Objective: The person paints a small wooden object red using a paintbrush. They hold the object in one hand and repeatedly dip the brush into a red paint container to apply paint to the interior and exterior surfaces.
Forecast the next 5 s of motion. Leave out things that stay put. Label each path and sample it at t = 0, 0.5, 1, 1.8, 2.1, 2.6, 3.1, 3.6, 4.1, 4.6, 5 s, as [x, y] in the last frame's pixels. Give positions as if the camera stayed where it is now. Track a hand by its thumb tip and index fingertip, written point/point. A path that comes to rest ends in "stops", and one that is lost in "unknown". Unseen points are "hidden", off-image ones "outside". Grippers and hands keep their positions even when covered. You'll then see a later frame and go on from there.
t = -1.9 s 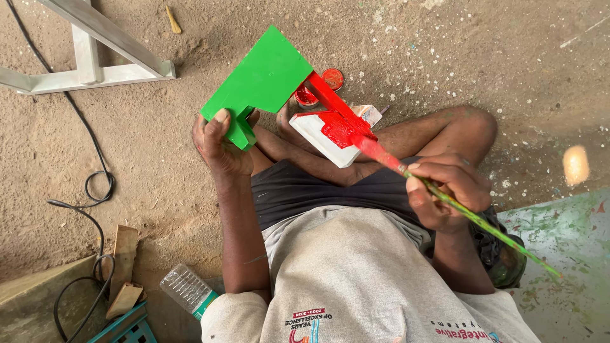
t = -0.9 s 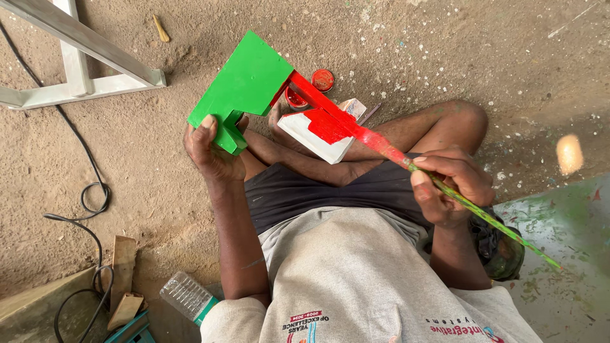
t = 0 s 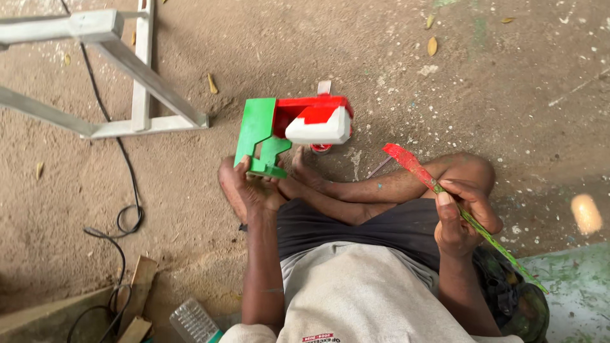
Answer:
green, red and white wooden toy truck: [288, 129] [306, 121] [288, 107] [269, 109] [266, 110] [267, 110] [272, 112] [269, 105] [271, 114] stops
green-handled paintbrush: [462, 212] [462, 210] [462, 204] [454, 204] [450, 202] [446, 203] [450, 207] [402, 173] [360, 148] [351, 146] [362, 153]
left hand: [244, 161]/[253, 153] [276, 163]/[289, 153] [261, 132]/[285, 126] [240, 118]/[279, 114] [236, 128]/[281, 127] [283, 136]/[246, 97] [290, 126]/[268, 95] [284, 102]/[247, 93] [285, 117]/[245, 95] stops
right hand: [447, 196]/[448, 184] [444, 195]/[445, 183] [444, 188]/[443, 176] [436, 189]/[435, 179] [431, 188]/[430, 180] [427, 189]/[425, 180] [431, 191]/[430, 183] [377, 162]/[380, 153] [335, 138]/[339, 133] [326, 137]/[330, 133] [340, 144]/[344, 142]

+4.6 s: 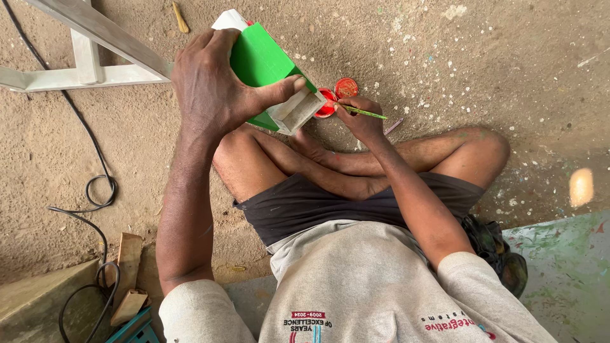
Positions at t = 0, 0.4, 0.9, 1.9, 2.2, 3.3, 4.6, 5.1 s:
green, red and white wooden toy truck: [267, 71] [265, 72] [270, 73] [299, 86] [302, 86] stops
green-handled paintbrush: [356, 110] [367, 118] [381, 118] [398, 209] [401, 212] [400, 209] [404, 222] [402, 209]
left hand: [294, 87]/[238, 50] [289, 89]/[234, 53] [293, 87]/[239, 51] [352, 134]/[280, 81] [358, 137]/[284, 83] [362, 141]/[289, 84] stops
right hand: [327, 98]/[331, 92] [342, 106]/[347, 103] [356, 103]/[357, 99] [360, 183]/[369, 175] [362, 184]/[372, 176] [365, 190]/[373, 181] [372, 195]/[383, 186] [368, 183]/[378, 173]

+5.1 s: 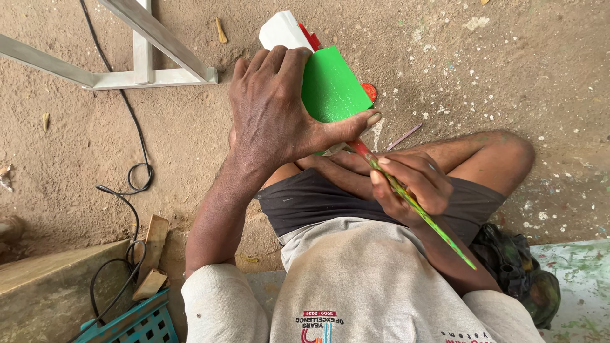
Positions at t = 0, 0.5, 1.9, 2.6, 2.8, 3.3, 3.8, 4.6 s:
green-handled paintbrush: [408, 198] [404, 199] [405, 196] [405, 196] [403, 197] [408, 202] [412, 213] [396, 215]
right hand: [375, 172]/[385, 162] [371, 173]/[380, 163] [367, 173]/[376, 164] [367, 172]/[375, 163] [364, 174]/[372, 165] [374, 175]/[383, 165] [380, 178]/[391, 170] [364, 175]/[370, 164]

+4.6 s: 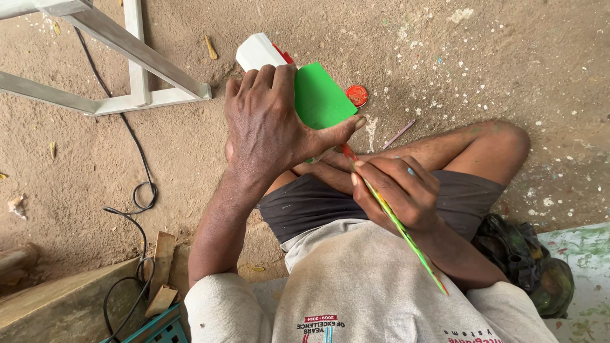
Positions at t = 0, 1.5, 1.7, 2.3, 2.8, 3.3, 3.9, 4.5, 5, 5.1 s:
green, red and white wooden toy truck: [308, 91] [304, 92] [302, 93] [300, 92] [299, 92] [299, 95] [300, 96] [285, 97] [274, 102] [271, 101]
green-handled paintbrush: [391, 213] [379, 212] [382, 220] [373, 215] [374, 218] [381, 222] [386, 220] [412, 196] [383, 127] [377, 125]
left hand: [357, 127]/[294, 91] [351, 125]/[289, 87] [349, 125]/[288, 84] [346, 123]/[288, 84] [343, 124]/[283, 91] [343, 124]/[285, 90] [345, 126]/[285, 91] [328, 118]/[271, 85] [319, 125]/[260, 94] [317, 125]/[258, 94]
right hand: [356, 176]/[360, 165] [349, 174]/[352, 162] [353, 178]/[357, 168] [345, 176]/[348, 163] [350, 178]/[353, 169] [351, 187]/[354, 176] [351, 187]/[351, 177] [388, 175]/[394, 164] [357, 115]/[360, 111] [351, 113]/[355, 108]

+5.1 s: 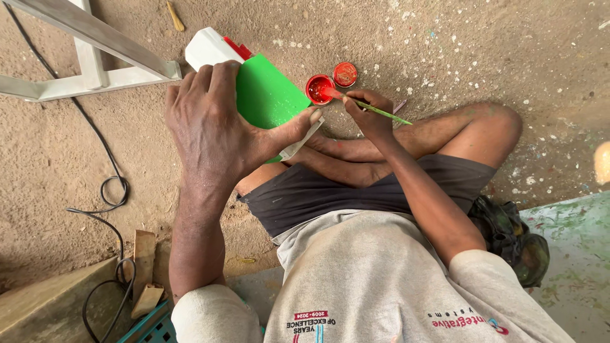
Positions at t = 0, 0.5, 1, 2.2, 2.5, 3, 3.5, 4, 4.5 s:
green, red and white wooden toy truck: [257, 90] [248, 88] [249, 89] [263, 100] [263, 99] [256, 101] [256, 101] stops
green-handled paintbrush: [367, 107] [358, 104] [368, 114] [365, 210] [355, 210] [350, 215] [349, 214] [348, 213] [341, 218]
left hand: [312, 117]/[241, 82] [306, 115]/[233, 79] [303, 120]/[234, 79] [320, 127]/[250, 91] [320, 127]/[249, 92] [315, 125]/[240, 93] [313, 126]/[239, 90] [315, 129]/[238, 91] [310, 131]/[236, 95]
right hand: [340, 94]/[344, 88] [332, 91]/[337, 88] [345, 101]/[350, 98] [332, 181]/[335, 172] [325, 175]/[329, 167] [325, 184]/[329, 177] [324, 184]/[328, 177] [321, 183]/[326, 177] [315, 181]/[316, 174]

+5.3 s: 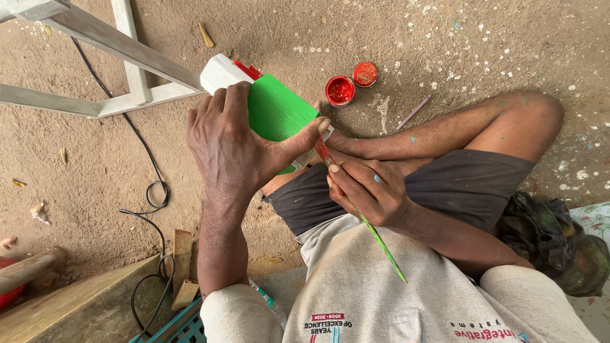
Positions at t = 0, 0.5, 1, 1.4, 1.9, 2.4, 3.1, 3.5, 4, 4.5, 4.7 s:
green, red and white wooden toy truck: [268, 106] [267, 106] [267, 105] [267, 104] [262, 111] [273, 119] [280, 121] [284, 124] [282, 124] [284, 123] [288, 123]
green-handled paintbrush: [358, 212] [364, 215] [368, 213] [370, 213] [403, 196] [409, 178] [422, 191] [423, 179] [429, 183] [440, 199] [432, 200]
left hand: [321, 127]/[254, 100] [320, 126]/[253, 99] [319, 125]/[253, 96] [319, 125]/[253, 93] [269, 118]/[225, 91] [284, 140]/[239, 95] [292, 146]/[247, 91] [298, 166]/[251, 101] [298, 172]/[250, 102] [300, 163]/[248, 99] [303, 163]/[251, 99]
right hand: [330, 177]/[332, 167] [339, 186]/[341, 178] [343, 185]/[347, 177] [347, 186]/[350, 178] [368, 187]/[374, 174] [372, 182]/[371, 166] [379, 198]/[379, 180] [382, 195]/[378, 178] [380, 189]/[378, 172] [386, 195]/[387, 180] [382, 202]/[382, 187]

